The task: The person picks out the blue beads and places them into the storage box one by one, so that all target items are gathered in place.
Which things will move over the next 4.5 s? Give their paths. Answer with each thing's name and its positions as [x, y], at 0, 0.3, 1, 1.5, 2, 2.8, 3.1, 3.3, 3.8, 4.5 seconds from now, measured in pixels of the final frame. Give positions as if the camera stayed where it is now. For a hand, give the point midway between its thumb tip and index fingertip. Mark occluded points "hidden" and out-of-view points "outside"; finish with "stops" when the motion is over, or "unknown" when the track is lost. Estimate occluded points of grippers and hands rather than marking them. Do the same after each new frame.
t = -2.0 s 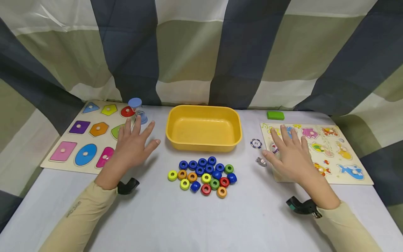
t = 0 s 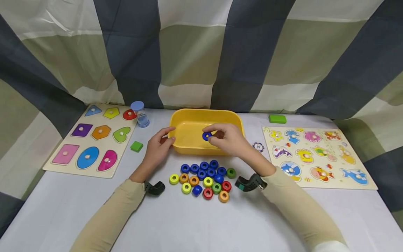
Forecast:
blue bead: [207, 136] [187, 135] [178, 143] stops
blue bead: [222, 172] [222, 172] [222, 172] [222, 172] [222, 172] [220, 173] [219, 167] [208, 151] [189, 140] [188, 139]
right hand: [210, 135] [191, 134] [191, 136] [224, 171] [223, 170] [222, 172] [222, 166] [211, 151] [190, 139] [214, 172]

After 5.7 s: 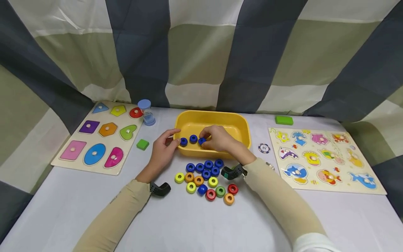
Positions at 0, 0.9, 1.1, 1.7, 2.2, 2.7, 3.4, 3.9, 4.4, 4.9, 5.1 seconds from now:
blue bead: [202, 190] [202, 191] [202, 191] [213, 133] [214, 144] [211, 145] stops
blue bead: [190, 167] [190, 167] [190, 167] [190, 167] [190, 167] [190, 165] [189, 161] [222, 138] [216, 136] stops
right hand: [205, 140] [203, 191] [203, 188] [215, 135] [214, 138] [191, 167] [192, 159] [222, 137] [225, 144] [222, 164] [223, 167]

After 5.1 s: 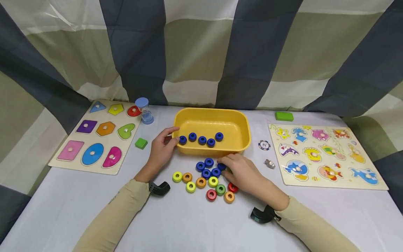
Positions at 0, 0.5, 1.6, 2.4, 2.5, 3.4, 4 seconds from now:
blue bead: [222, 166] [222, 141] [212, 141] stops
blue bead: [216, 172] [216, 172] [216, 172] [216, 172] [217, 162] [221, 135] [218, 139]
right hand: [222, 165] [223, 142] [215, 147] [218, 171] [219, 161] [224, 135] [218, 139]

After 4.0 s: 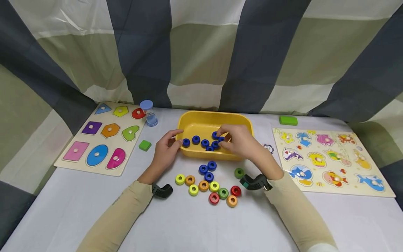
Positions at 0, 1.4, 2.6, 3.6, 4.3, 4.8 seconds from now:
blue bead: [212, 166] [217, 172] [225, 137] [221, 136] stops
blue bead: [203, 169] [203, 169] [203, 169] [203, 168] [217, 145] [226, 139]
right hand: [221, 142] [217, 171] [227, 134] [209, 169] [217, 146] [225, 140]

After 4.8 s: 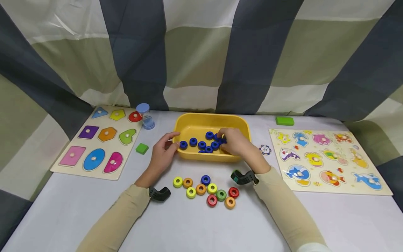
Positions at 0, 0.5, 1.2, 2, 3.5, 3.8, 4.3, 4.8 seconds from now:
blue bead: [205, 180] [205, 180] [205, 180] [201, 170] [226, 138] stops
right hand: [222, 141] [222, 137] [208, 176] [205, 168] [226, 134] stops

